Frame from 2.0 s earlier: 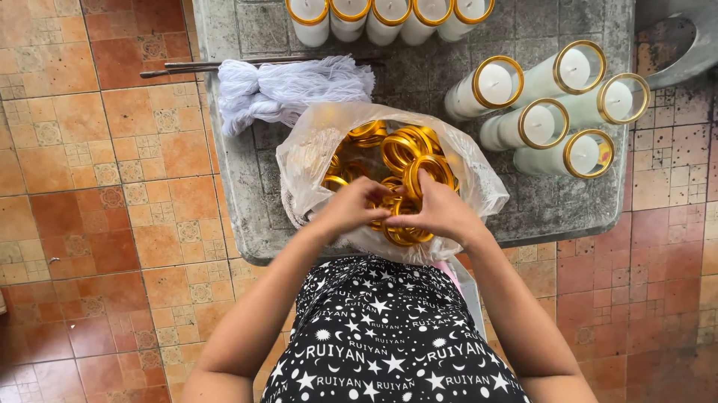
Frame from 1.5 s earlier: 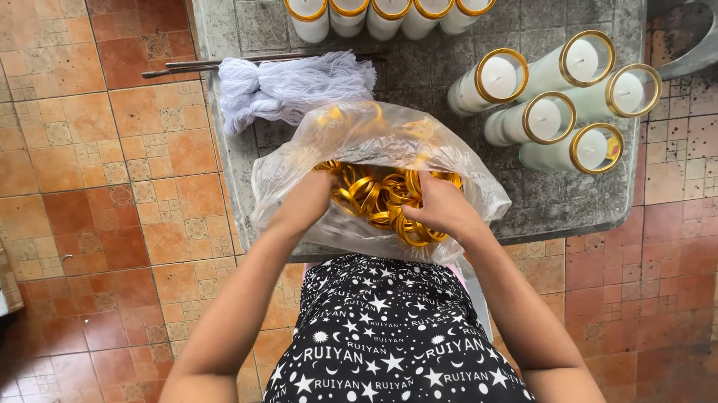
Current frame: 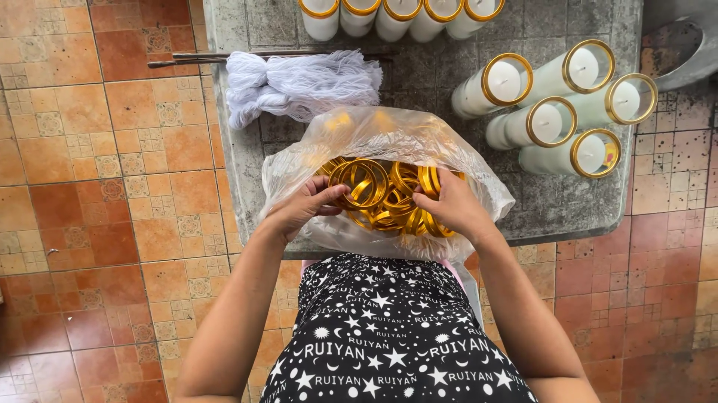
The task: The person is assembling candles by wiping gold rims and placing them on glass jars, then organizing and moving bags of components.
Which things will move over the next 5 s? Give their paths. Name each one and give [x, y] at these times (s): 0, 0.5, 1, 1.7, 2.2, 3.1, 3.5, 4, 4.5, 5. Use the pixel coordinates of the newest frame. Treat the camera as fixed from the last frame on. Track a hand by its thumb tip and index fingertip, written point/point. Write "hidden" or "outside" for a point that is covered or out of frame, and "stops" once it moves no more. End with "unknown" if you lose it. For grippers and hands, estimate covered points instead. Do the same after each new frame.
clear plastic bag of gold rims: [385, 186] [385, 186] [385, 186] [385, 186] [385, 186] [410, 191] [410, 190] [412, 190] [400, 189] [403, 190]
small bunch of gold rims: [435, 185] [428, 182] [450, 203] [525, 225] [514, 201] stops
left hand: [347, 187]/[346, 190] [348, 193]/[324, 184] [415, 192]/[422, 189] [448, 207]/[455, 200] [444, 208]/[451, 199] [397, 182]/[378, 160] [410, 181]/[407, 158] [424, 228]/[461, 214] [475, 239]/[470, 240] [462, 203]/[475, 195]
right hand: [415, 201]/[427, 191] [438, 162]/[418, 163] [482, 183]/[470, 205] [531, 229]/[542, 220] [525, 208]/[541, 201] [568, 275]/[555, 260] [541, 280]/[558, 232] [528, 287]/[545, 241] [533, 294]/[573, 254] [534, 275]/[556, 229]

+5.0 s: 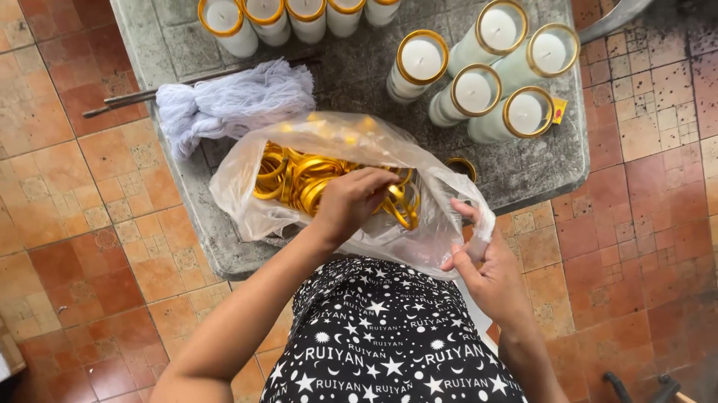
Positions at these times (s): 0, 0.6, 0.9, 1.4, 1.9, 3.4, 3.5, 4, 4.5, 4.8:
clear plastic bag of gold rims: [346, 188] [330, 185] stops
gold rim: hidden [555, 209] [485, 183] [459, 182] [463, 173] [454, 181] [457, 180] [463, 178] [474, 171] [472, 184]
gold rim: hidden hidden hidden hidden [364, 194] [457, 176] [457, 177] [466, 175] [475, 167] [475, 180]
left hand: [388, 190]/[397, 181] [424, 167]/[441, 187] [402, 216]/[403, 209] [401, 214]/[397, 206] [341, 191]/[344, 187] [442, 172]/[437, 165] [440, 173]/[435, 166] [446, 169]/[441, 162] [481, 153]/[470, 150] [440, 190]/[430, 169]
right hand: [454, 251]/[466, 200] [581, 223]/[540, 232] [496, 185]/[488, 192] [460, 191]/[480, 185] [468, 193]/[472, 175] [477, 191]/[475, 185] [480, 189]/[477, 183] [483, 182]/[475, 173] [478, 190]/[479, 173] [494, 192]/[492, 188]

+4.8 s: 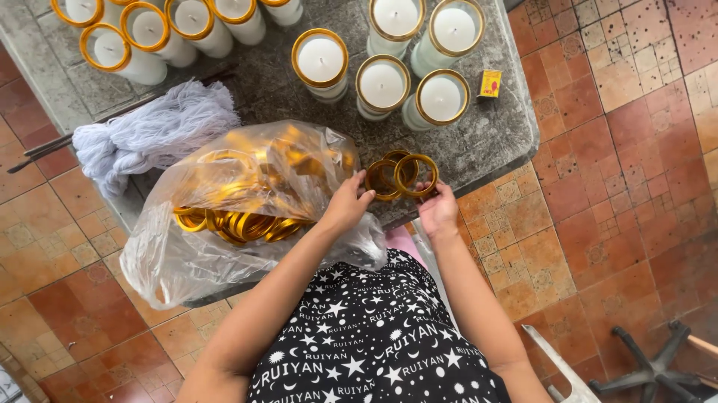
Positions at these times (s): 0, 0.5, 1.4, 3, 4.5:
clear plastic bag of gold rims: [252, 207] [252, 207] [207, 232] outside [265, 192]
gold rim: [416, 177] [396, 168] stops
gold rim: [416, 174] [400, 163] stops
left hand: [373, 193]/[365, 171] [281, 216]/[284, 195] outside [183, 265]/[176, 261] [224, 223]/[189, 199]
right hand: [437, 183]/[435, 179] [407, 182]/[413, 170] [141, 313]/[121, 306] outside [226, 202]/[223, 196]

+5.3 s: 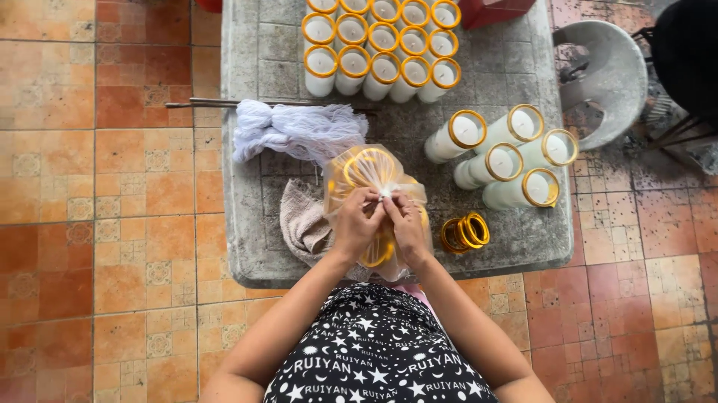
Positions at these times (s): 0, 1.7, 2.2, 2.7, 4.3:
clear plastic bag of gold rims: [376, 207] [442, 223] [148, 360] outside hidden
beige cloth rag: [305, 222] [315, 232] [227, 308] hidden hidden
left hand: [384, 205]/[381, 199] [339, 256]/[337, 235] [221, 325]/[189, 307] outside unknown
right hand: [382, 200]/[378, 201] [513, 206]/[516, 194] [240, 274]/[241, 274] outside outside

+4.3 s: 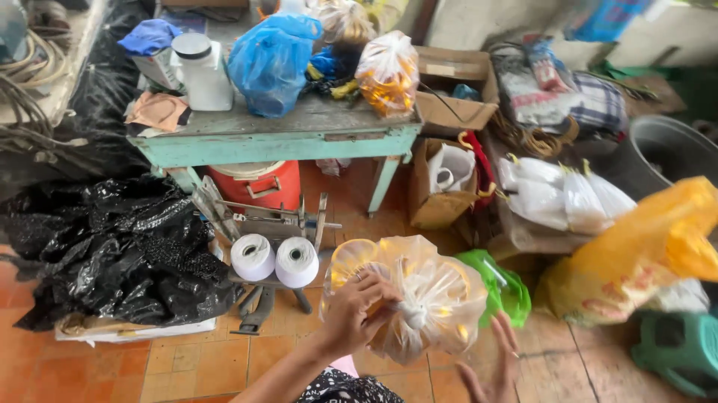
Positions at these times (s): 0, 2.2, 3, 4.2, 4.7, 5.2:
clear plastic bag of gold rims: [404, 293] outside outside stops
blue plastic bag of rims: [273, 65] [273, 65] [271, 62] [287, 52] [295, 46] [289, 45]
left hand: [400, 305]/[398, 306] [258, 27]/[243, 19] [259, 14]/outside outside outside outside
right hand: [458, 363]/[496, 320] [211, 13]/outside [282, 40]/[278, 27] [312, 51]/[287, 38] [320, 3]/[308, 4] outside/[293, 6]

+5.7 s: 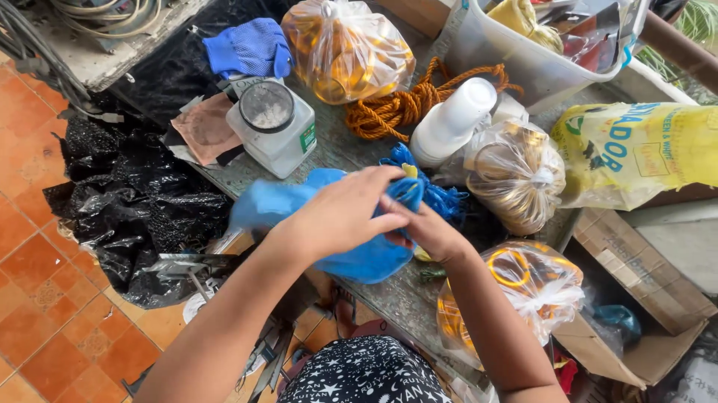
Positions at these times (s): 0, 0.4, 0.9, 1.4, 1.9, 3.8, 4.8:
blue plastic bag of rims: [342, 229] [366, 228] [341, 234] [339, 222] [333, 232] hidden hidden
left hand: [393, 218]/[395, 177] [384, 196]/[373, 196] [375, 191]/[372, 205] [340, 145]/[329, 159] [339, 192]/[338, 198] outside outside
right hand: [385, 209]/[380, 229] [380, 232]/[373, 221] [373, 217]/[365, 211] [369, 232]/[360, 218] [363, 255]/[364, 221] outside unknown

